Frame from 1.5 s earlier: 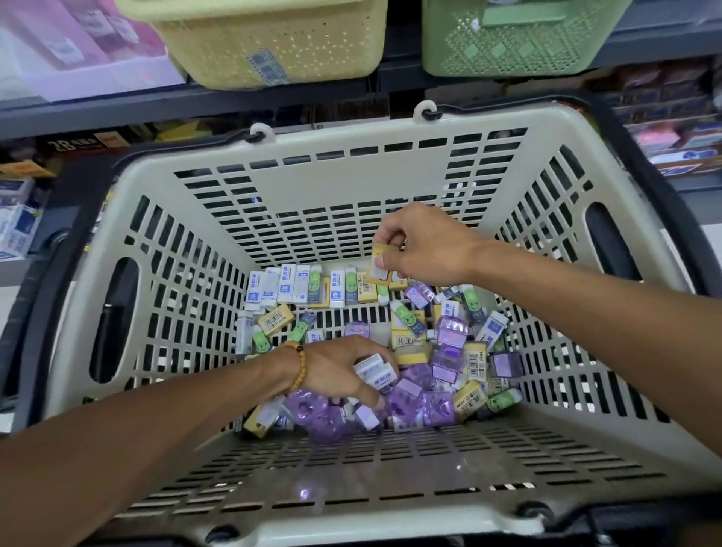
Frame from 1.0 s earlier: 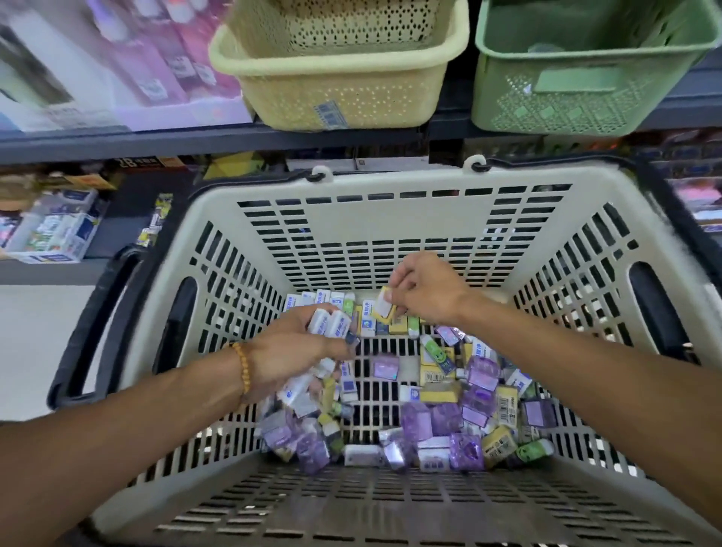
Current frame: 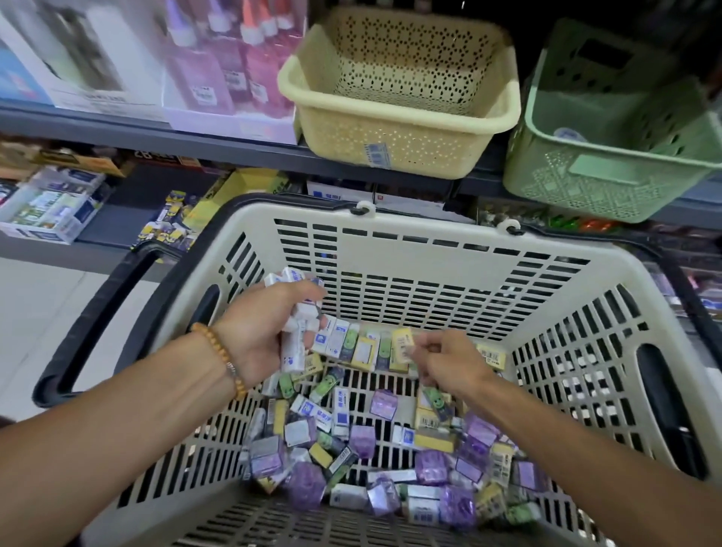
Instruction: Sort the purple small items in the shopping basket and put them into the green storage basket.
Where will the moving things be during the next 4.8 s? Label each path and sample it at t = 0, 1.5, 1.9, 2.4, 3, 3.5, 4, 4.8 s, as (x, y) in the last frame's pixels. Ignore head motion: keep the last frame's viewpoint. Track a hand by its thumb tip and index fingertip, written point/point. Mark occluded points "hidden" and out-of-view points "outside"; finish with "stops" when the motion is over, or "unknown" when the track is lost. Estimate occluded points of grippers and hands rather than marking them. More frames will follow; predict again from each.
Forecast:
yellow eraser: (402, 347) (383, 342) stops
white and blue eraser: (307, 312) (367, 322) (396, 319) (414, 344) stops
white and blue eraser: (293, 347) (326, 374) (331, 372) (353, 339) (432, 330) (428, 342) stops
yellow eraser: hidden hidden (358, 313) (341, 290) (342, 302) (361, 310) (360, 313) (311, 318)
white and blue eraser: hidden (341, 307) (344, 303) (327, 284) (323, 286) (339, 298) (320, 323) (304, 323)
left hand: (332, 296)/(325, 292) (385, 310)/(381, 314) (386, 331)/(375, 320) (362, 311)/(358, 282) (356, 294)/(358, 294) (370, 318)/(362, 314) (337, 307)/(342, 315) (294, 322)/(290, 317)
right hand: (408, 353)/(400, 355) (405, 302)/(394, 315) (404, 309)/(395, 313) (434, 330)/(424, 338) (425, 335)/(422, 308) (443, 345)/(439, 337) (369, 304)/(364, 314) (314, 291)/(300, 324)

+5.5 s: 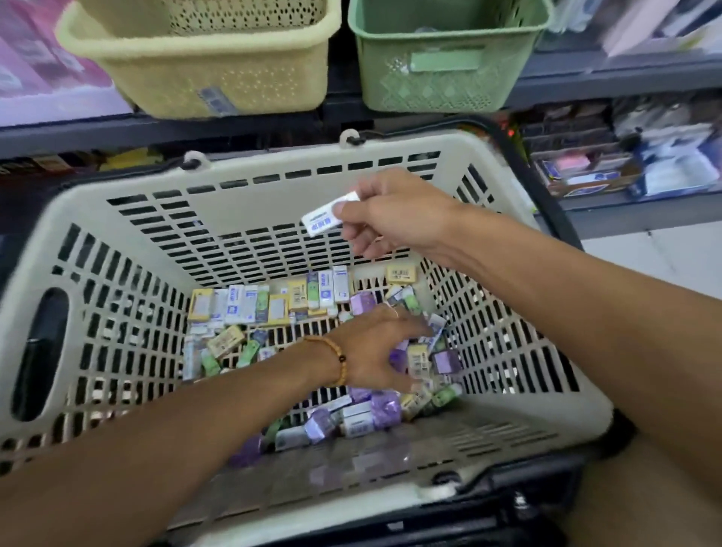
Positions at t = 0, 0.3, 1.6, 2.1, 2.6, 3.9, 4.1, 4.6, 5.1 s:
white and blue eraser: (329, 214) (333, 197) (341, 199) (346, 204) (347, 205) (357, 214) (359, 214) (287, 277) hidden
yellow eraser with barcode: hidden hidden (414, 400) (414, 400) hidden (408, 394) (405, 382) (221, 357) (125, 304)
long white and blue eraser: hidden hidden hidden hidden hidden (412, 365) (403, 351) (217, 319) (123, 288)
white and blue eraser: hidden hidden hidden hidden hidden hidden (419, 364) (244, 321) (154, 279)
left hand: (421, 381)/(433, 325) (368, 383)/(385, 346) (410, 414)/(402, 333) (403, 409)/(407, 342) (415, 418)/(412, 351) (407, 399)/(417, 338) (406, 389)/(411, 338) (235, 385)/(252, 335) (179, 336)/(187, 320)
right hand: (336, 209)/(337, 220) (343, 189)/(341, 201) (349, 190)/(349, 199) (355, 194)/(352, 200) (357, 195)/(354, 202) (365, 204)/(366, 214) (369, 205)/(371, 215) (290, 268)/(298, 278) (216, 261)/(225, 292)

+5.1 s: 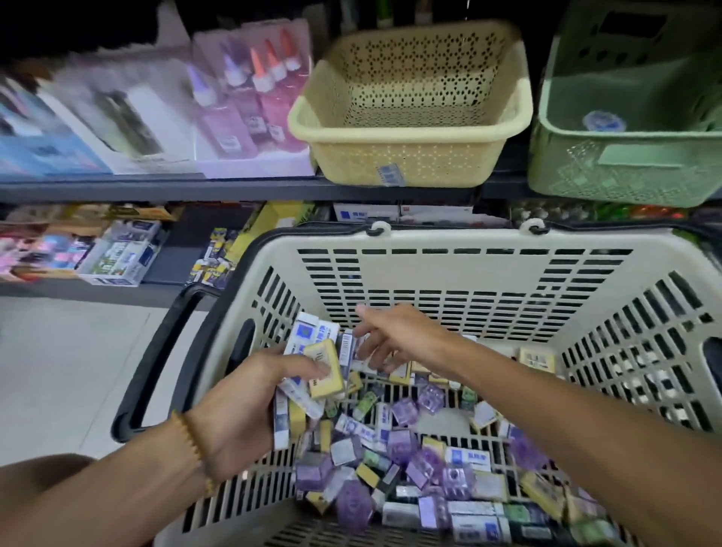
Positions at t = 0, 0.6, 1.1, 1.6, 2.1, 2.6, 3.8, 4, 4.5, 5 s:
yellow eraser with barcode: (324, 368) (345, 371) (370, 357) (384, 355) (362, 381) stops
long white and blue eraser: (300, 337) (318, 333) (330, 337) (301, 325) (301, 307) (292, 295) (302, 280) (303, 279) (301, 278) (296, 274)
white and blue eraser: (325, 334) (342, 335) (363, 325) (399, 335) (406, 341) (384, 340) (400, 347) stops
white and blue eraser: (302, 397) (324, 394) (327, 395) (311, 387) (314, 370) (307, 357) (315, 343) (317, 343) (316, 341) (313, 337)
yellow eraser: hidden hidden hidden hidden hidden (296, 377) (306, 365) (307, 364) (307, 362) (304, 360)
green and black eraser: hidden hidden hidden hidden hidden (281, 389) (291, 375) stops
left hand: (338, 393)/(344, 377) (341, 382)/(346, 344) (350, 358)/(351, 347) (329, 343)/(323, 341) (327, 322)/(328, 325) (319, 308)/(317, 314) (325, 293)/(327, 293) (325, 292)/(328, 293) (326, 289)/(328, 289) (322, 287)/(324, 287)
right hand: (354, 312)/(353, 340) (349, 341)/(344, 344) (367, 319)/(357, 333) (402, 324)/(396, 336) (393, 353)/(430, 342) (372, 368)/(377, 329) (410, 361)/(417, 328) (409, 381)/(409, 345) (437, 344)/(429, 341) (402, 379)/(402, 350)

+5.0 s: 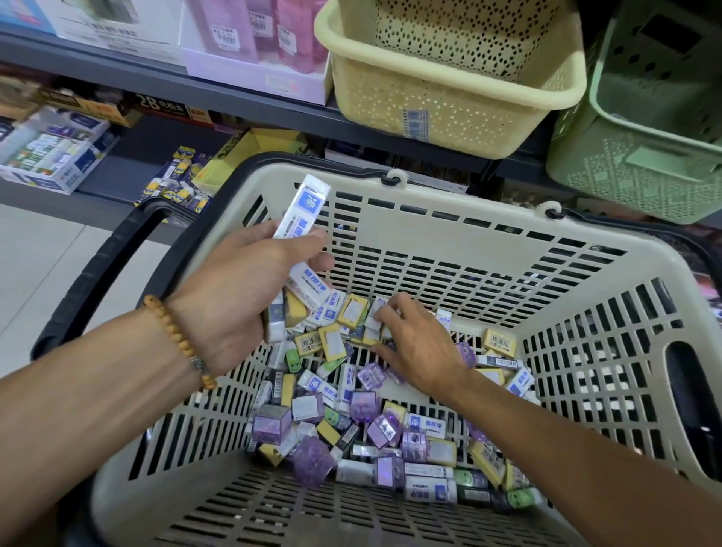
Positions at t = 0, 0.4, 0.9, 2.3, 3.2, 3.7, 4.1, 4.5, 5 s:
long white and blue eraser: (302, 209) (303, 207) (308, 209) (295, 203) (370, 289) hidden hidden hidden hidden
white and blue eraser: (309, 284) (310, 283) (313, 287) (300, 275) (344, 338) (362, 310) (367, 302) (404, 316) (417, 326)
yellow eraser: (294, 307) (296, 306) (298, 310) (288, 297) (322, 347) (329, 330) (333, 328) (347, 338) (386, 320)
green and black eraser: (276, 318) (276, 317) (280, 320) (269, 307) (304, 350) hidden hidden hidden (350, 342)
left hand: (331, 229)/(330, 231) (330, 228)/(329, 229) (334, 232)/(334, 232) (321, 222)/(320, 225) (384, 306)/(384, 317) (384, 267)/(368, 302) (385, 306)/(372, 305) (395, 320)/(385, 325) (375, 319)/(388, 313)
right hand: (374, 345)/(379, 316) (376, 348)/(380, 331) (378, 346)/(367, 325) (392, 337)/(394, 301) (387, 272)/(368, 283) (424, 300)/(446, 328) (420, 301)/(408, 304) (399, 298)/(396, 300) (444, 316)/(434, 323)

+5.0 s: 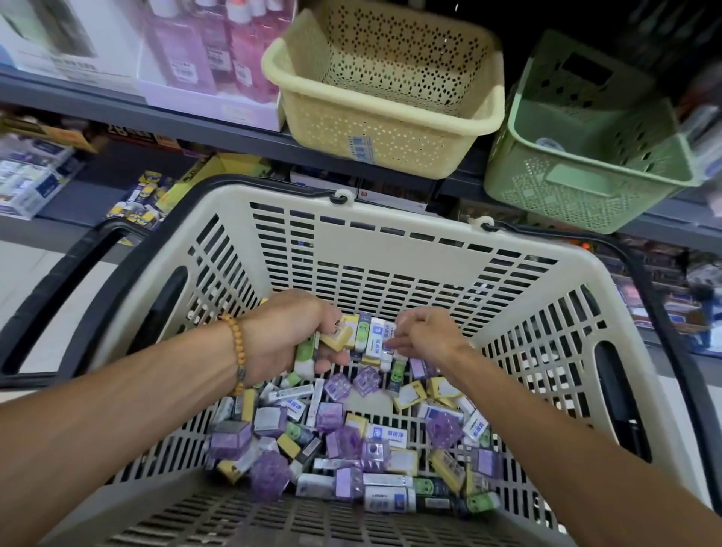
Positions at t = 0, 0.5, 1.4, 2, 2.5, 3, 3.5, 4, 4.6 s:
yellow eraser: (340, 332) (374, 318) hidden hidden hidden hidden hidden hidden hidden
green and black eraser: (305, 354) (313, 355) (360, 332) (388, 311) (394, 319) (387, 326) (390, 327) (391, 327) (397, 316)
left hand: (328, 331)/(342, 325) (345, 343)/(350, 342) (351, 315)/(346, 310) (306, 472)/(340, 396) (309, 476)/(347, 438) (348, 488)/(384, 457) (370, 485)/(392, 456) (401, 505)/(427, 472) (392, 472)/(408, 463)
right hand: (402, 327)/(392, 334) (374, 314)/(368, 309) (372, 343)/(372, 357) (405, 317)/(409, 329) (408, 321)/(406, 329) (401, 326)/(401, 331) (408, 327)/(407, 332) (406, 327)/(406, 331) (414, 315)/(411, 319)

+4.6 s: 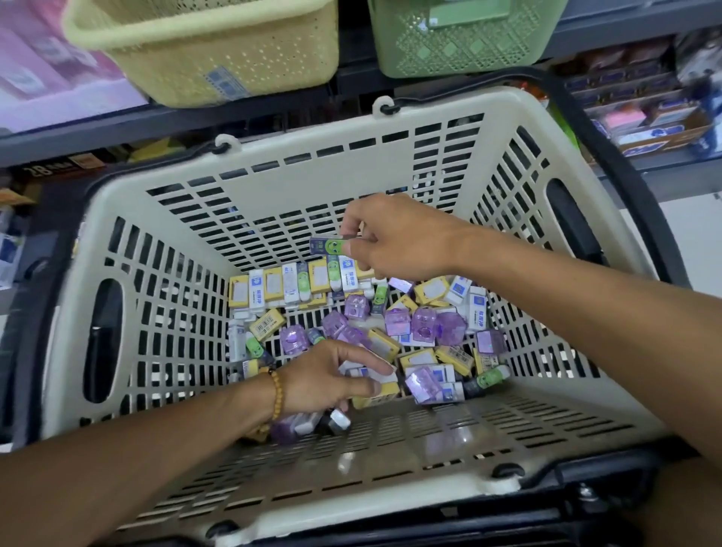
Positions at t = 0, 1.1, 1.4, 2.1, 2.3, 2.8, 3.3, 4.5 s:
yellow eraser: (376, 395) (200, 308) (205, 298) (236, 287) stops
green and black eraser: hidden hidden hidden (186, 297) (192, 297) (247, 284) stops
white and blue eraser: hidden hidden hidden (172, 282) (174, 277) (191, 282) (279, 276) (268, 284)
white and blue eraser: hidden hidden hidden hidden hidden (151, 290) (183, 296) (360, 216)
left hand: (383, 387)/(395, 375) (182, 307)/(185, 290) (189, 295)/(186, 279) (184, 293)/(180, 275) (184, 285)/(178, 267) (185, 289)/(172, 275) (183, 283)/(187, 280) (356, 362)/(387, 326)
right hand: (343, 239)/(345, 244) (198, 298)/(192, 292) (199, 295)/(199, 285) (231, 262)/(230, 277) (206, 289)/(200, 288) (262, 275)/(258, 277) (276, 270)/(288, 280) (352, 188)/(368, 201)

